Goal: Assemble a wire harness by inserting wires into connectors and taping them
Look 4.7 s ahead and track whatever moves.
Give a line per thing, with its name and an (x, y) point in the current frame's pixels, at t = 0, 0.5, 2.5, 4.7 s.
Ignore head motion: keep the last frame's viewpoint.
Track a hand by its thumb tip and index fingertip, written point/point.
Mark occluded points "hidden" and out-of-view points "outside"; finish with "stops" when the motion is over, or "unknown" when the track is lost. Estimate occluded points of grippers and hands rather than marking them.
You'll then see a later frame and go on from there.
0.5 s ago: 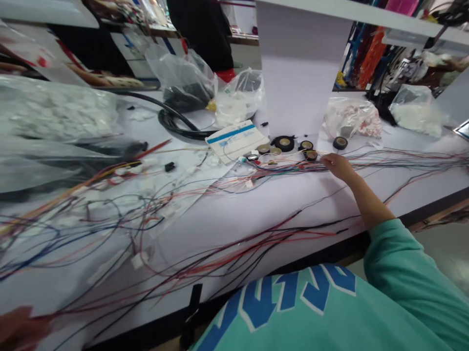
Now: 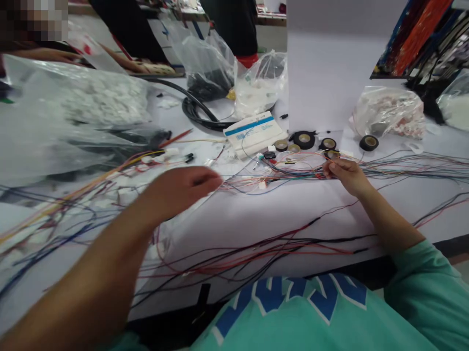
thin yellow wire with white connector: (321, 166) (321, 150) (340, 154) (332, 165)
left hand: (220, 183)/(217, 187) (301, 144)/(298, 151) (196, 199)/(197, 190) (164, 187)/(154, 172)
right hand: (328, 163)/(322, 170) (330, 161)/(324, 160) (345, 160)/(343, 158) (340, 168)/(340, 169)

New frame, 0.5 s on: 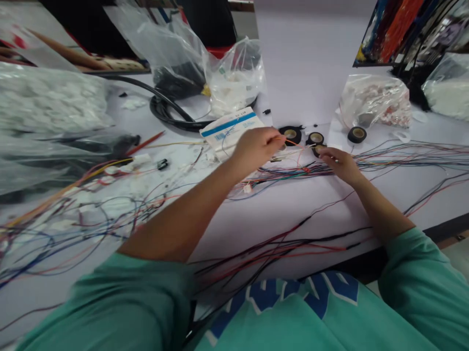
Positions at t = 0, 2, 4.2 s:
thin yellow wire with white connector: (308, 146) (329, 149) (322, 160)
left hand: (285, 141)/(282, 149) (173, 210)/(174, 199) (134, 199)/(121, 183)
right hand: (319, 157)/(313, 156) (334, 154)/(333, 152) (330, 163)/(331, 164)

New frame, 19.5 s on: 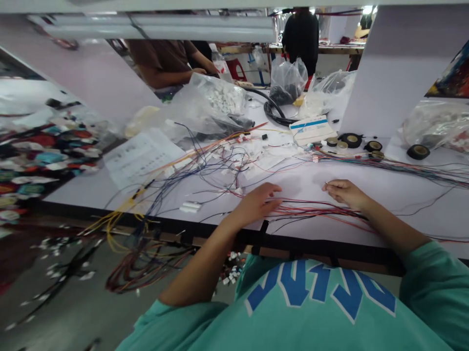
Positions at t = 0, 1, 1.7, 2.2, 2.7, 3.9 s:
small clear terminal sleeve: hidden (287, 129) (315, 185) (315, 189) (315, 189) (319, 185)
left hand: (280, 199)/(281, 195) (282, 132)/(284, 131) (310, 184)/(310, 188) (312, 187)/(306, 190) (314, 187)/(306, 192) (315, 191)/(314, 181)

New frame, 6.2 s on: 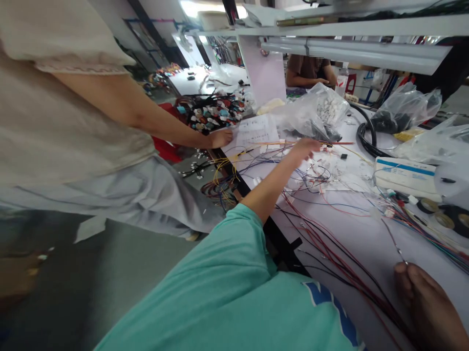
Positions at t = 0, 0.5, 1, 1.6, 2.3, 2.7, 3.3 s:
red wire with metal terminal: (400, 253) (405, 253) (404, 253) (402, 252) (400, 252) (399, 250) (387, 256)
small clear terminal sleeve: (399, 251) (403, 250) (403, 251) (400, 250) (399, 250) (397, 247) (386, 254)
small white plastic connector: hidden hidden hidden hidden (324, 168) (321, 146) (371, 240)
left hand: (318, 147)/(318, 146) (336, 179)/(339, 180) (330, 181)/(331, 179) (318, 167)/(321, 169) (323, 175)/(321, 169) (323, 149)/(327, 147) (383, 257)/(381, 249)
right hand: (406, 266)/(396, 273) (409, 263)/(397, 271) (407, 263)/(396, 269) (411, 264)/(395, 269) (410, 263)/(393, 268) (409, 263)/(392, 267) (399, 269)/(381, 271)

